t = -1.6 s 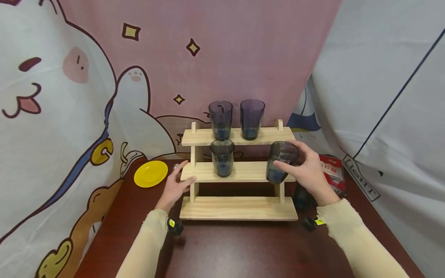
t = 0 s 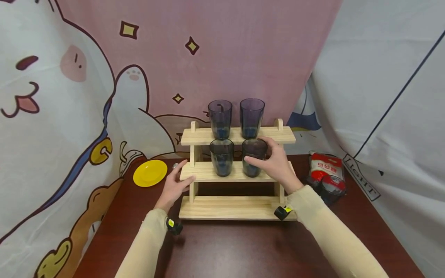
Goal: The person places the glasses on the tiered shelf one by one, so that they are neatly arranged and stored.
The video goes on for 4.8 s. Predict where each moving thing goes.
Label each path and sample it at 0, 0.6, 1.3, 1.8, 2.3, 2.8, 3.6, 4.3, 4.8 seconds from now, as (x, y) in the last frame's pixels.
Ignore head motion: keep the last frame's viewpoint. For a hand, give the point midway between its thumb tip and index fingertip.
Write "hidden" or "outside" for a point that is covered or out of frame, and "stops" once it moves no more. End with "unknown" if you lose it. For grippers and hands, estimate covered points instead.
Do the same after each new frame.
dark translucent glass: (330, 193) (330, 193) (330, 193) (330, 193) (330, 193) (330, 193) (331, 193) (331, 193) (341, 196)
right hand: (257, 147) (256, 147) (260, 148) (285, 154) (317, 162) (342, 176) (337, 184) (337, 185) (347, 187)

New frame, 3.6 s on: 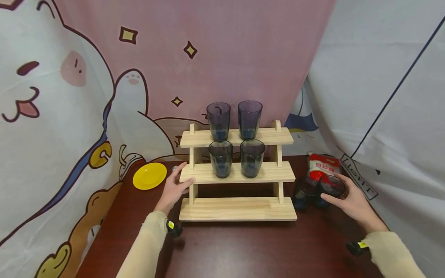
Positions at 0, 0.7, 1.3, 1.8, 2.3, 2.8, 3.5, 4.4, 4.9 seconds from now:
dark translucent glass: (328, 192) (328, 192) (338, 195) (347, 193) (332, 189) (300, 188) (264, 192) (238, 192) (231, 195)
right hand: (335, 184) (335, 185) (345, 186) (357, 184) (339, 180) (303, 180) (266, 184) (239, 186) (230, 189)

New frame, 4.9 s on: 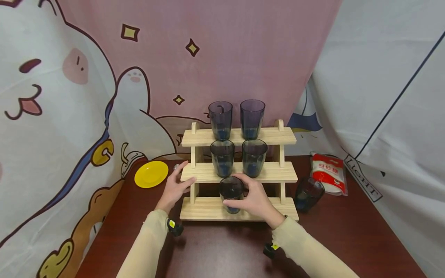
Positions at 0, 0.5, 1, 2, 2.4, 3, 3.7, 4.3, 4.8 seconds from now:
right hand: (231, 189) (228, 190) (226, 192) (224, 194) (227, 193) (264, 199) (314, 184) stops

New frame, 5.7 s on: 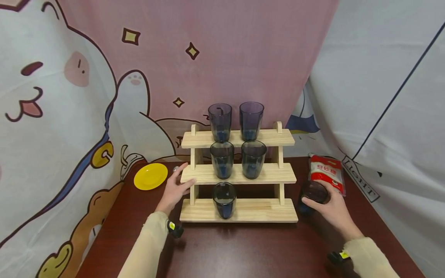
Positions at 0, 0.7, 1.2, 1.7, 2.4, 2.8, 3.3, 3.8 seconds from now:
dark translucent glass: (312, 198) (315, 196) (298, 195) (277, 197) (261, 198) (259, 198) stops
right hand: (315, 189) (316, 187) (299, 187) (278, 190) (261, 192) (259, 192) stops

